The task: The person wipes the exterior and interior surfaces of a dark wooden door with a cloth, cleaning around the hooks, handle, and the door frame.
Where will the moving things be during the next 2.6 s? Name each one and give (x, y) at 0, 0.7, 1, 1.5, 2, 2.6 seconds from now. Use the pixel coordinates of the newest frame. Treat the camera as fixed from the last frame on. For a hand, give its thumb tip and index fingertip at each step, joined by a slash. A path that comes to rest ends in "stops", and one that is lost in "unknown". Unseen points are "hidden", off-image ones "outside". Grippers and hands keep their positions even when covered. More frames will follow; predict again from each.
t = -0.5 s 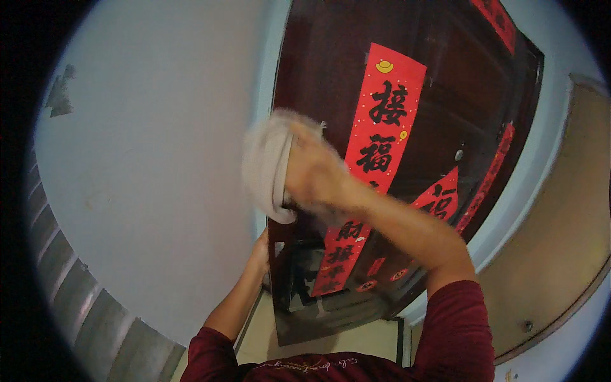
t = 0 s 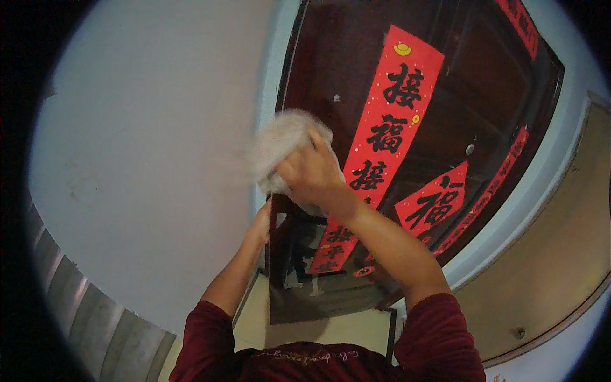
white cleaning cloth: (289, 153) (299, 156) (302, 155) (319, 34) outside outside
right hand: (287, 157)/(277, 136) (295, 161)/(290, 133) (293, 153)/(293, 125) (305, 29)/outside outside outside

